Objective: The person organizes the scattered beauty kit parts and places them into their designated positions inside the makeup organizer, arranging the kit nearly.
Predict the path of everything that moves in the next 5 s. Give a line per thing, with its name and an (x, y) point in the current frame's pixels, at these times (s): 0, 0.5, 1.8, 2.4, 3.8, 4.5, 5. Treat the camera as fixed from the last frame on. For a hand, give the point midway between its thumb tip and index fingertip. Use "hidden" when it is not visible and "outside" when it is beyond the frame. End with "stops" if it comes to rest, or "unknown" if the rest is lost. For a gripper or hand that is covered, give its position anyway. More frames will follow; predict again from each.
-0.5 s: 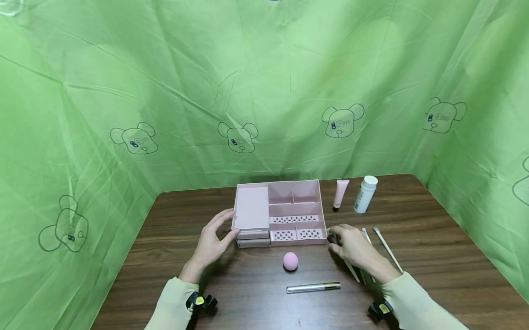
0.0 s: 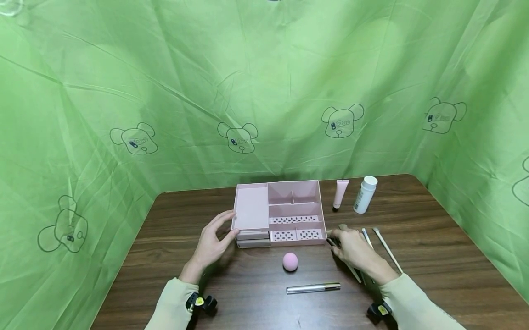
cream-handled makeup brush with dark angled bristles: (345, 259) (347, 253) (330, 220) (305, 207) (257, 198) (247, 203) (242, 208)
right hand: (331, 244) (338, 239) (319, 206) (297, 194) (251, 187) (242, 192) (240, 194)

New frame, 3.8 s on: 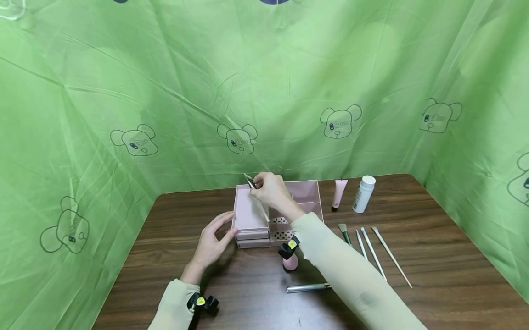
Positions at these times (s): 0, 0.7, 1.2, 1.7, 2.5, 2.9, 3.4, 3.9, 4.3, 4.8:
cream-handled makeup brush with dark angled bristles: (257, 198) (247, 203) (242, 208) stops
right hand: (251, 188) (242, 192) (240, 194) (242, 193) (255, 186) (266, 187) (290, 189) (309, 195) (322, 201) (332, 210)

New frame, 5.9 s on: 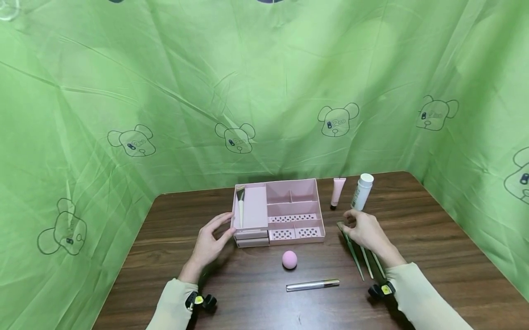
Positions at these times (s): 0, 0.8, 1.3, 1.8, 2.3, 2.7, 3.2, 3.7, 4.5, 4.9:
green-handled makeup brush: (352, 251) (352, 251) (352, 251) (351, 249) (351, 242) (347, 231) (327, 214) (306, 203) (281, 191) (266, 187)
right hand: (343, 222) (342, 230) (344, 235) (345, 232) (345, 223) (339, 211) (318, 195) (297, 184) (270, 171) (257, 167)

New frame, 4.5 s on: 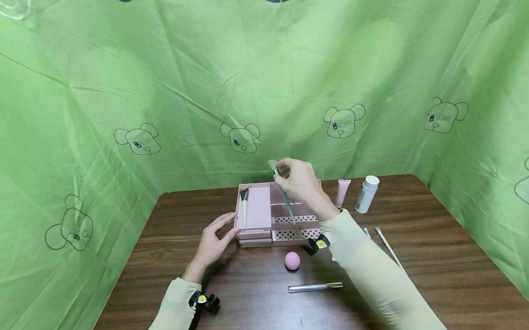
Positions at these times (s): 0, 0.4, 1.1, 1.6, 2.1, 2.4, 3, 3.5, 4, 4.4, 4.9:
green-handled makeup brush: (284, 192) (269, 187) (256, 190) (254, 193) (253, 199) (251, 204) stops
right hand: (274, 171) (261, 167) (247, 171) (247, 175) (247, 180) (248, 181) (248, 182) (251, 183) (255, 182) (261, 181) (280, 185)

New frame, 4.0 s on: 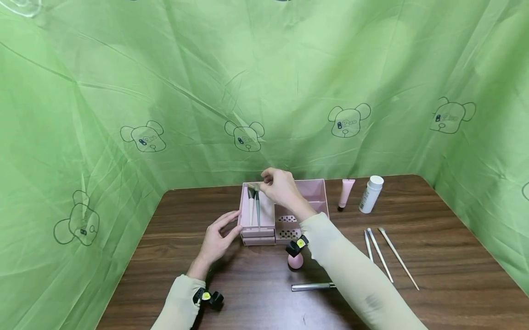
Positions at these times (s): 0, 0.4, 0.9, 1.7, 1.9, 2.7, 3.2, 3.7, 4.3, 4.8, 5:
right hand: (259, 180) (265, 179) (284, 184) (318, 193) (328, 196) (356, 204) (369, 212) (378, 221) (381, 229) (385, 235) (385, 236)

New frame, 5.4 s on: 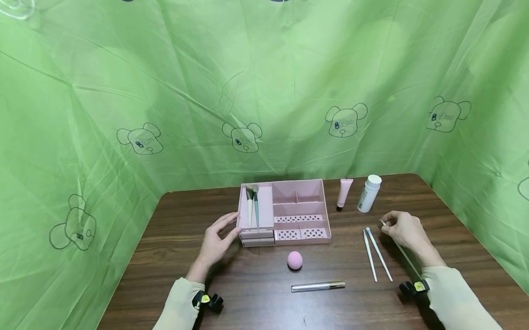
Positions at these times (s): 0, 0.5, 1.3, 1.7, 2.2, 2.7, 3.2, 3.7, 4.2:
long thin cream makeup brush: (402, 251) (391, 245) (354, 225) (332, 212) (306, 205) (288, 204) (276, 200) (270, 202) (267, 203)
right hand: (384, 227) (376, 215) (345, 198) (324, 185) (298, 180) (282, 178) (273, 177) (267, 179) (264, 180)

